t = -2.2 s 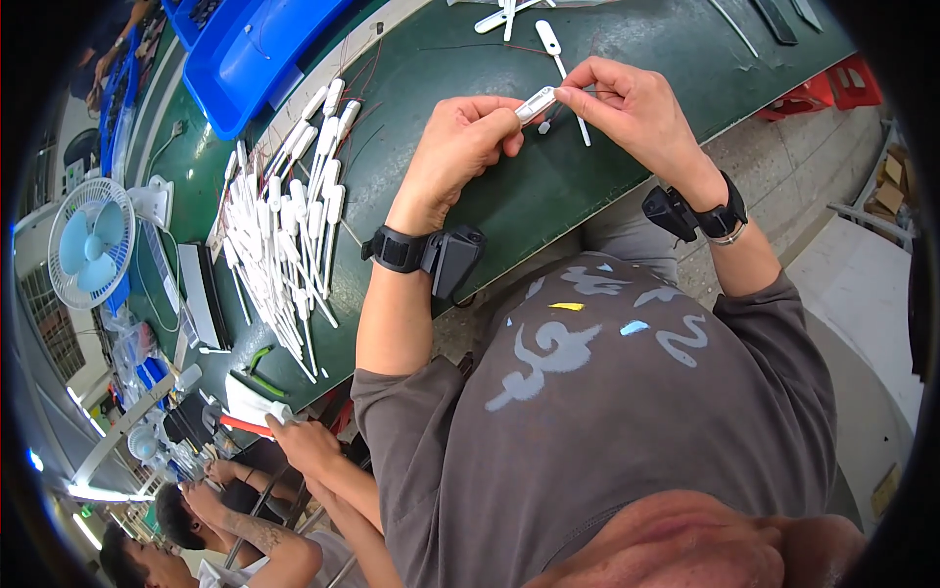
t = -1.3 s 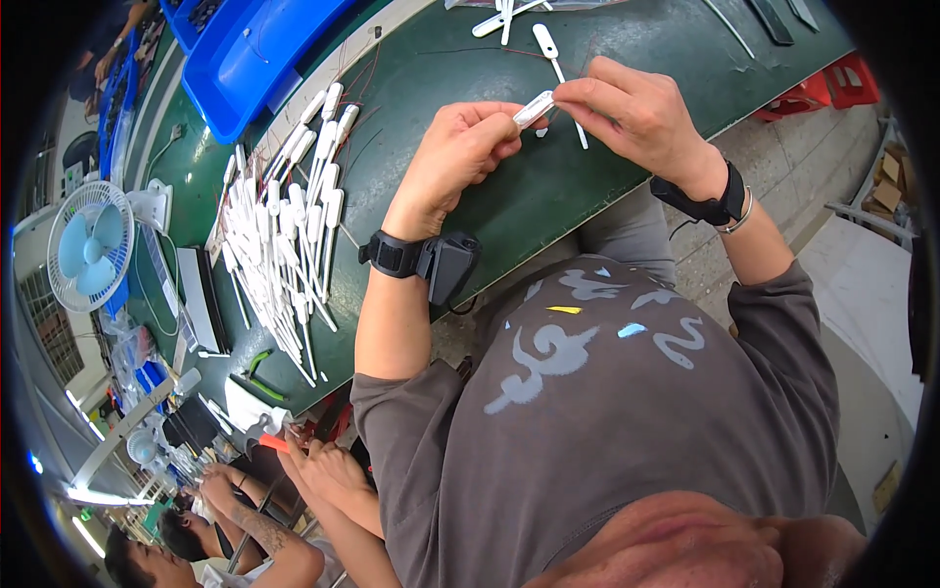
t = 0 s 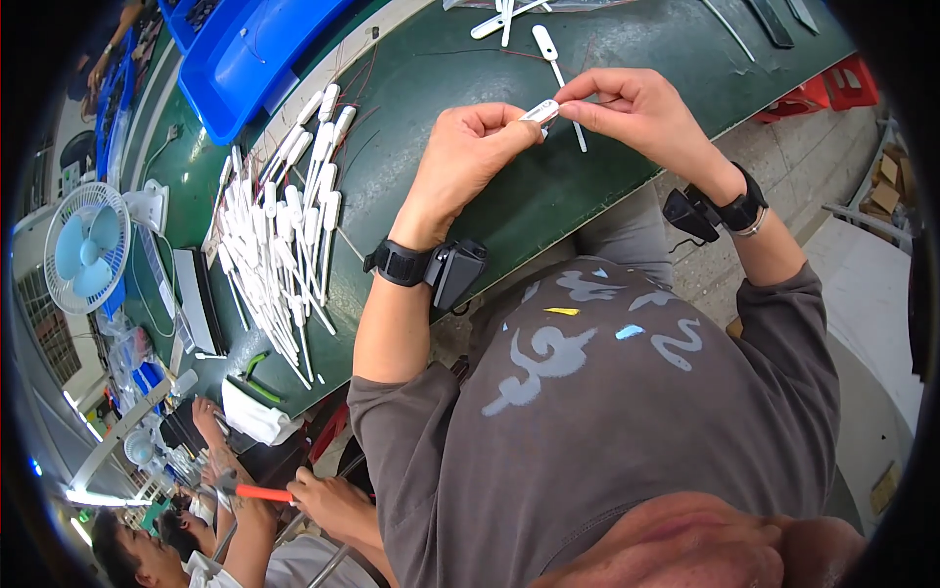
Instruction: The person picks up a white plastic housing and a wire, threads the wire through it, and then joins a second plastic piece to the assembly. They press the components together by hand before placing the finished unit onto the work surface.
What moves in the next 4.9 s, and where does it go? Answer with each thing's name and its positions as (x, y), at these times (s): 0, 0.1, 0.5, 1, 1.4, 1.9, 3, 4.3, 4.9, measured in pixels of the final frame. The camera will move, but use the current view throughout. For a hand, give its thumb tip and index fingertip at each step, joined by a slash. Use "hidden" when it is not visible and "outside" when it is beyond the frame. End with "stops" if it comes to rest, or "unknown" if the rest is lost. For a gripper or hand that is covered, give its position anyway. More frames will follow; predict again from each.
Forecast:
white plastic housing half with long stem: (538, 115) (541, 117) (540, 123) (533, 118) (541, 122) (540, 119) (586, 137) (560, 45) (531, 69)
white plastic cover half with long stem: (499, 21) (499, 21) (499, 21) (499, 21) (499, 21) (499, 21) (499, 21) (546, 99) (532, 117)
thin red and black wire: hidden hidden hidden hidden hidden hidden (567, 156) (524, 50) (550, 72)
left hand: (534, 126)/(539, 139) (537, 128)/(541, 142) (550, 135)/(548, 150) (539, 125)/(535, 141) (546, 131)/(544, 155) (546, 126)/(550, 150) (535, 60)/(525, 62) (494, 111)/(495, 110) (533, 142)/(536, 102)
right hand: (572, 113)/(567, 109) (567, 117)/(563, 118) (562, 116)/(563, 120) (565, 115)/(562, 110) (568, 113)/(561, 103) (573, 115)/(566, 105) (634, 128)/(635, 131) (623, 68)/(602, 66) (593, 77)/(576, 80)

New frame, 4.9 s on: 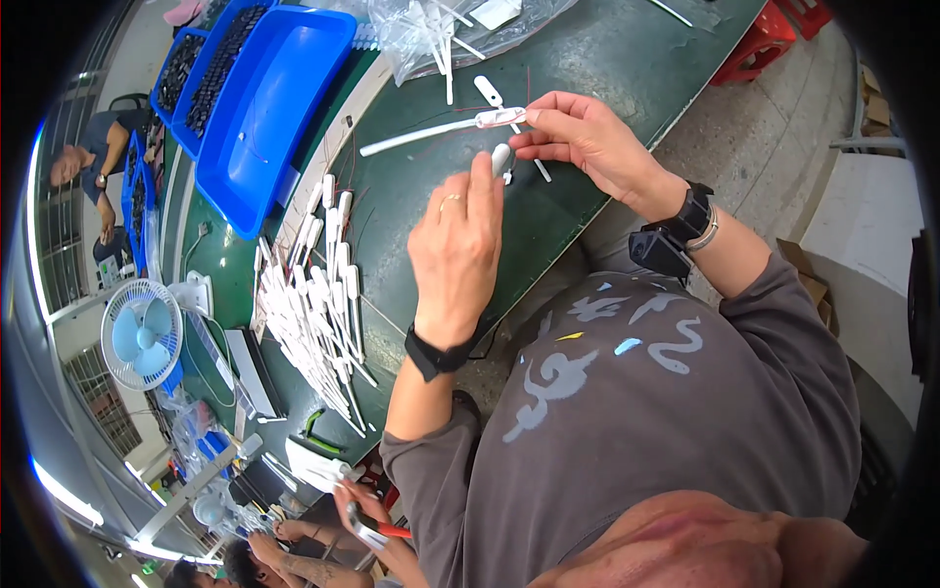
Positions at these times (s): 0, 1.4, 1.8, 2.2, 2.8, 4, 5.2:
white plastic housing half with long stem: (479, 121) (503, 187) (514, 195) (515, 214) (490, 193) (506, 203) (510, 206)
white plastic cover half with long stem: (499, 160) (513, 183) (524, 188) (525, 208) (498, 184) (516, 194) (524, 197)
thin red and black wire: (496, 118) hidden hidden hidden hidden (443, 177) (473, 181)
left hand: (498, 187)/(486, 153) (492, 199)/(484, 168) (497, 205)/(493, 178) (514, 226)/(506, 206) (491, 207)/(476, 186) (471, 206)/(455, 191) (476, 206)/(477, 192)
right hand: (534, 109)/(523, 116) (533, 183)/(530, 175) (533, 199)/(528, 180) (540, 210)/(530, 193) (522, 171)/(513, 153) (508, 208)/(484, 184) (516, 217)/(498, 206)

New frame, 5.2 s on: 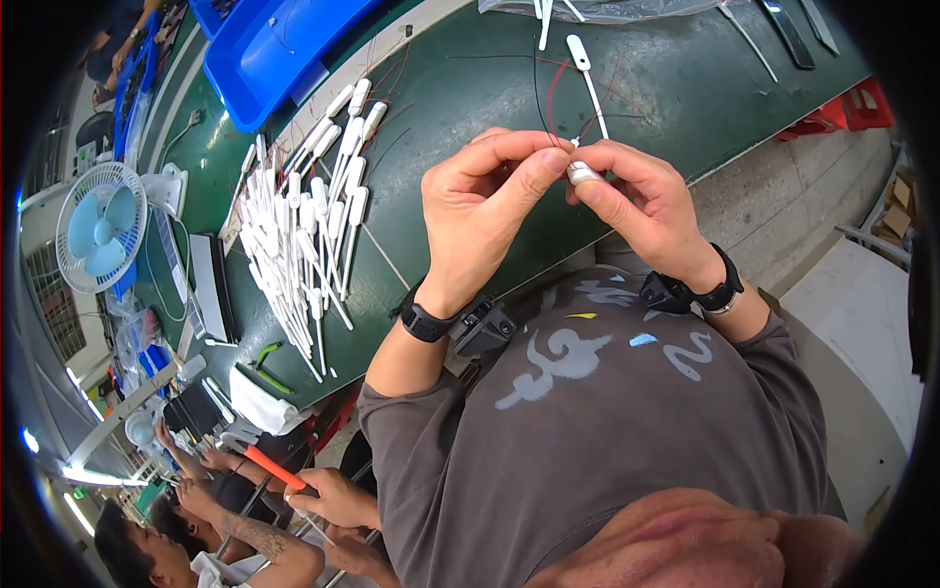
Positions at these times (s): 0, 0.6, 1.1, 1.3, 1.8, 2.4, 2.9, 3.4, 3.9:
white plastic housing half with long stem: (580, 175) (584, 172) (585, 176) (584, 181) (585, 180) (593, 188) (600, 169) (605, 167) (629, 108)
white plastic cover half with long stem: (583, 171) (587, 168) (588, 172) (587, 178) (588, 175) (596, 184) (598, 165) (602, 162) (631, 102)
thin red and black wire: (554, 135) (558, 134) (557, 139) (555, 144) (554, 147) (563, 161) (600, 130) (611, 119) (651, 50)
left hand: (556, 162)/(559, 147) (561, 164)/(567, 150) (560, 168)/(565, 148) (563, 171)/(569, 152) (566, 172)/(570, 164) (579, 193)/(576, 167) (602, 191)/(594, 169) (606, 187)/(598, 176) (578, 127)/(615, 158)
right hand: (585, 188)/(565, 171) (585, 184)/(562, 158) (590, 188)/(565, 167) (591, 191)/(564, 180) (592, 186)/(564, 180) (606, 187)/(575, 185) (618, 164)/(584, 163) (611, 165)/(589, 155) (664, 70)/(628, 63)

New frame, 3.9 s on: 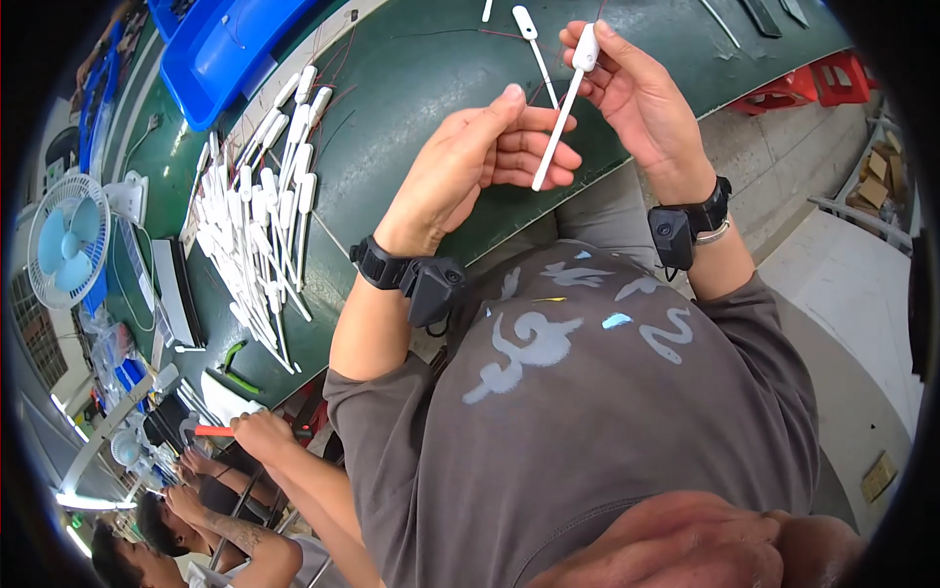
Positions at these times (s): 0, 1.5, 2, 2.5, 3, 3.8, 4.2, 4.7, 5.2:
white plastic housing half with long stem: (579, 73) (555, 56) (548, 59) (533, 68) (537, 104) (528, 113) (553, 75) stops
white plastic cover half with long stem: (580, 68) (557, 51) (551, 55) (535, 64) (536, 100) (527, 110) (554, 71) stops
thin red and black wire: (599, 15) hidden hidden hidden (576, 70) (594, 57) (626, 51) (647, 74) (538, 91)
left hand: (521, 92)/(565, 124) (481, 116)/(487, 126) (464, 117)/(472, 129) (437, 100)/(416, 85) (525, 127)/(514, 105) (524, 126)/(512, 97) (507, 163)/(501, 131) (508, 120)/(491, 99) (519, 111)/(523, 113)
right hand: (613, 33)/(576, 30) (600, 31)/(566, 37) (594, 33)/(560, 39) (577, 44)/(547, 59) (543, 104)/(536, 88) (554, 89)/(548, 79) (602, 56)/(588, 61) (599, 65)/(587, 63) (602, 71)/(592, 68)

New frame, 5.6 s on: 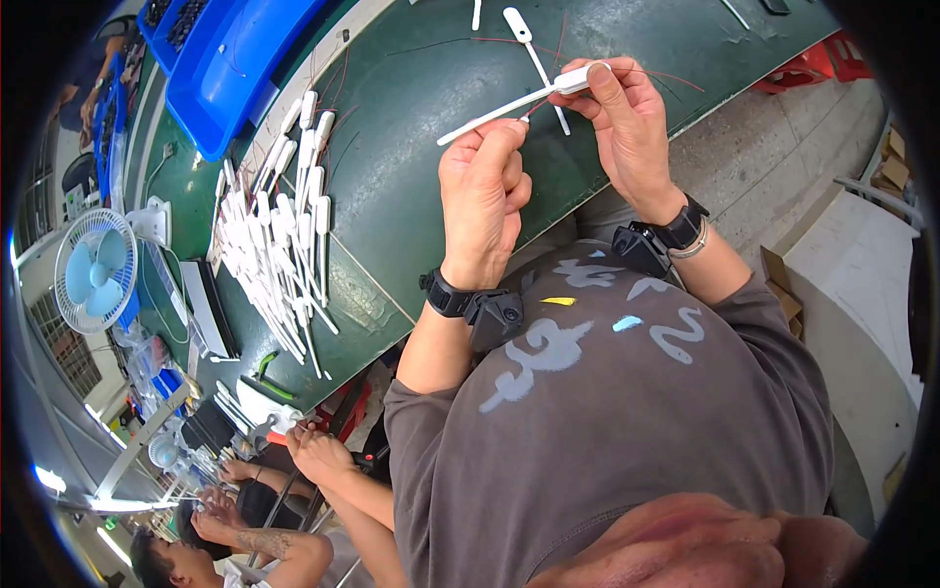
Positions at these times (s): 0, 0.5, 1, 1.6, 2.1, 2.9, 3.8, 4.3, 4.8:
white plastic housing half with long stem: (554, 90) (550, 93) (556, 87) (553, 89) (552, 89) (550, 92) (531, 110) (538, 127) (535, 118)
white plastic cover half with long stem: (555, 85) (553, 88) (557, 83) (555, 84) (554, 86) (552, 88) (532, 107) (535, 122) (529, 117)
thin red and black wire: (538, 106) (532, 111) (536, 104) (537, 104) (538, 104) (642, 73) (638, 78) (593, 73) (560, 67)
left hand: (516, 125)/(518, 129) (500, 143)/(508, 140) (487, 136)/(502, 127) (484, 126)/(497, 121) (482, 128)/(468, 109) (492, 146)/(491, 137) (479, 155)/(473, 153) (527, 143)/(521, 115) (524, 142)/(523, 120)
right hand: (604, 73)/(585, 70) (594, 75)/(579, 70) (606, 72)/(588, 65) (602, 80)/(586, 67) (603, 81)/(586, 67) (590, 78)/(579, 73) (573, 95)/(567, 86) (556, 107)/(550, 94) (544, 120)/(527, 96)

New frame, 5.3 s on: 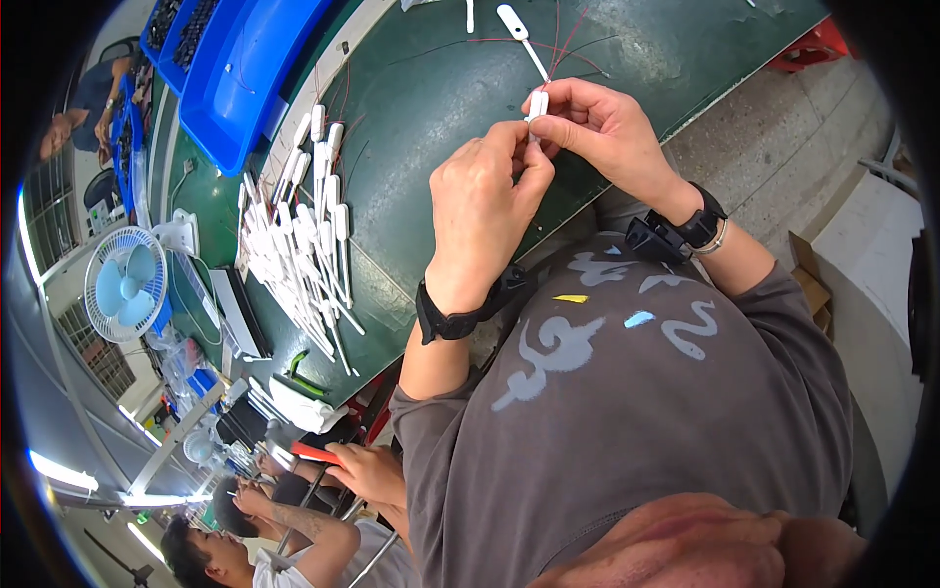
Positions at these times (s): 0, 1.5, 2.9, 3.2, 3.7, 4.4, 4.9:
white plastic housing half with long stem: (540, 112) (544, 122) (558, 120) (557, 121) (549, 110) (561, 124) (585, 91)
white plastic cover half with long stem: (533, 113) (467, 95) (430, 111) stops
thin red and black wire: (558, 65) (563, 56) (562, 127) (571, 112) (565, 110) (569, 123) (591, 96)
left hand: (533, 147)/(526, 137) (469, 111)/(462, 96) (542, 129)/(554, 139) (547, 126)/(557, 135) (545, 124)/(553, 126) (544, 122)/(549, 95) (511, 144)/(490, 102)
right hand: (542, 125)/(526, 109) (555, 104)/(527, 85) (593, 139)/(568, 109) (593, 120)/(583, 107) (591, 117)/(583, 108) (583, 105)/(572, 100) (622, 69)/(618, 76)

